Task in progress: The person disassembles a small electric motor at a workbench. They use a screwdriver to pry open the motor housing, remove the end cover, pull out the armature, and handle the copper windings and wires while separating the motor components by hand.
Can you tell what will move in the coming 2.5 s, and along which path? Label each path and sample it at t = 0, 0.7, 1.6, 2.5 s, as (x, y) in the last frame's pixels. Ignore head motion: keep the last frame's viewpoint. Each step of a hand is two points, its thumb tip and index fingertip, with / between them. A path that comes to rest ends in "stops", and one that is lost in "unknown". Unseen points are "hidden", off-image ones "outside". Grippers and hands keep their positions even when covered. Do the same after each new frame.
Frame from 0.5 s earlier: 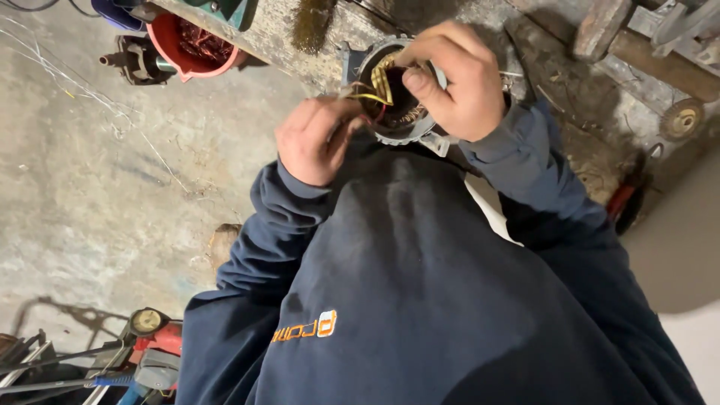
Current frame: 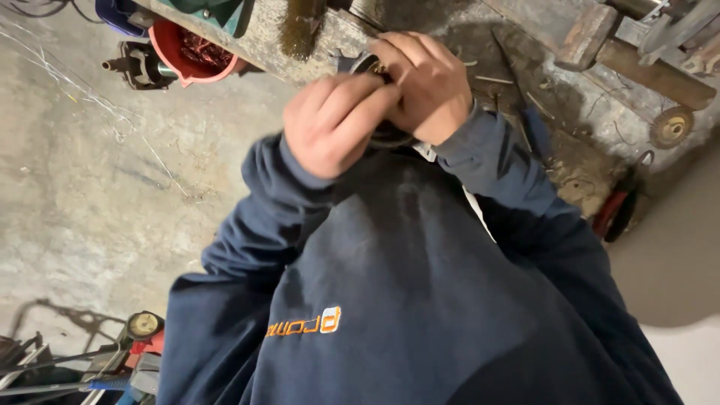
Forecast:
yellow and red motor wires: (379, 70) (384, 61) (402, 53) (403, 55)
left hand: (374, 113)/(388, 85) (364, 142)/(361, 123) (373, 148)/(352, 133) (373, 153)/(352, 141)
right hand: (376, 85)/(374, 36) (384, 82)/(396, 16) (391, 69)/(401, 31) (395, 73)/(411, 38)

